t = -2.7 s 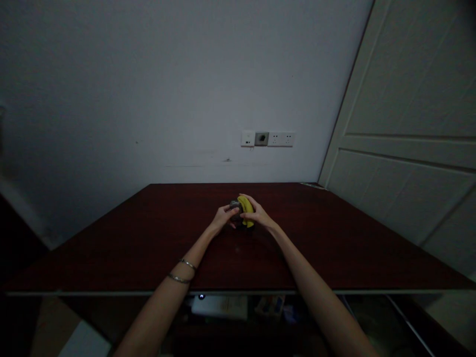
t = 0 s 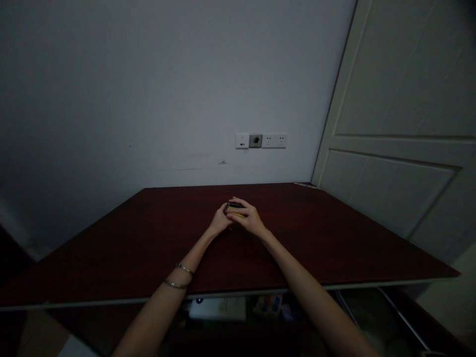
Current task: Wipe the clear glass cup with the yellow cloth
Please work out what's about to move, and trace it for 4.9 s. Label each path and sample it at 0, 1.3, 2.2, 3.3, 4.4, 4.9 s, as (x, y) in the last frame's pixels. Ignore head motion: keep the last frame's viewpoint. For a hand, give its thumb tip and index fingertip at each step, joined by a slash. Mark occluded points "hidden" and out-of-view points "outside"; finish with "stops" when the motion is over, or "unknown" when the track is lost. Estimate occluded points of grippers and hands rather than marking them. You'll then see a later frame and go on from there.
yellow cloth: (237, 210) (238, 209) (248, 214) (249, 216) (248, 215) (241, 216)
left hand: (239, 218)/(234, 204) (241, 222)/(234, 202) (245, 222)/(237, 203) (245, 224)/(239, 205) (240, 214)/(237, 210) (232, 207)/(235, 214)
right hand: (232, 215)/(228, 210) (232, 207)/(229, 203) (240, 199)/(237, 198) (240, 201)/(238, 201) (243, 200)/(239, 196) (233, 221)/(232, 199)

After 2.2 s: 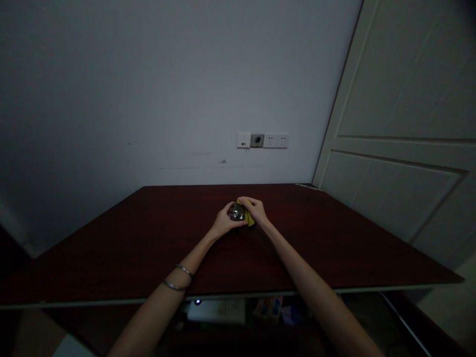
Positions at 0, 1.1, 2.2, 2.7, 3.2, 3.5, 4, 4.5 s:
left hand: (246, 223)/(238, 204) (246, 225)/(240, 205) (241, 215)/(237, 210) (233, 207)/(236, 215) (240, 218)/(230, 199) (241, 221)/(233, 201) (242, 220)/(234, 202) (245, 224)/(239, 204)
right hand: (241, 199)/(238, 199) (241, 201)/(239, 201) (244, 201)/(240, 197) (234, 222)/(233, 200) (239, 205)/(238, 202) (236, 207)/(234, 205) (243, 201)/(248, 193) (243, 200)/(240, 198)

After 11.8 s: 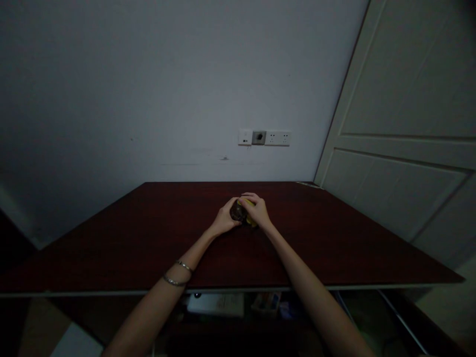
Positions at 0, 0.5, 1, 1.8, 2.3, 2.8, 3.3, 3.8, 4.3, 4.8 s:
clear glass cup: (238, 211) (238, 210) (236, 209) (233, 206) (237, 208) (237, 211) (237, 206) (240, 202) (236, 204) (234, 202)
yellow cloth: (251, 213) (252, 216) (248, 212) (247, 211) (249, 212) (246, 209) (245, 206) (251, 203) (247, 205) (243, 209)
left hand: (241, 223)/(240, 198) (245, 223)/(238, 198) (244, 220)/(238, 201) (240, 210)/(237, 202) (243, 215)/(240, 206) (236, 204)/(239, 215) (235, 205)/(239, 213) (246, 220)/(243, 194) (246, 213)/(240, 199) (243, 209)/(233, 196)
right hand: (242, 200)/(240, 199) (244, 198)/(241, 198) (243, 198)/(241, 197) (239, 201)/(236, 199) (243, 197)/(240, 196) (236, 218)/(236, 196) (235, 215)/(240, 192) (242, 198)/(245, 191) (240, 201)/(242, 194) (246, 195)/(243, 192)

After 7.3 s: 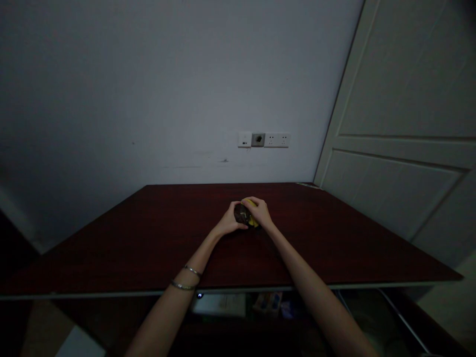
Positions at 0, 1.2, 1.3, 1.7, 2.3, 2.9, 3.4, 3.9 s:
clear glass cup: (242, 213) (237, 205) (237, 205) (236, 205) (237, 207) (239, 207) (237, 205) (241, 204)
yellow cloth: (252, 215) (250, 207) (249, 207) (250, 208) (249, 209) (250, 210) (245, 205) (252, 205)
left hand: (248, 228)/(242, 204) (246, 214)/(234, 201) (245, 213)/(233, 201) (245, 213)/(233, 201) (245, 216)/(234, 202) (248, 215)/(240, 204) (237, 204)/(241, 208) (244, 213)/(238, 201)
right hand: (243, 201)/(242, 201) (243, 200)/(241, 197) (241, 201)/(239, 198) (242, 201)/(240, 198) (243, 202)/(241, 199) (248, 195)/(245, 194) (235, 215)/(240, 191) (244, 198)/(248, 192)

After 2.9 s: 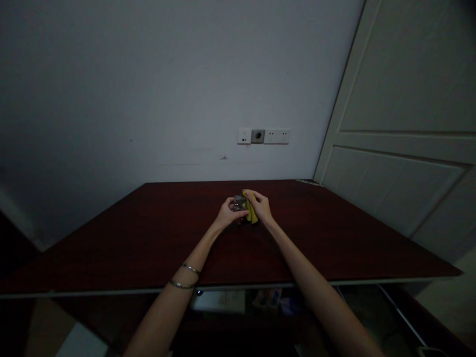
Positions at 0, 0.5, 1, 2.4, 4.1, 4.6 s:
left hand: (247, 212)/(240, 201) (236, 201)/(241, 205) (244, 210)/(237, 198) (243, 224)/(239, 201) unknown
right hand: (248, 193)/(244, 191) (234, 212)/(240, 188) (243, 196)/(248, 189) stops

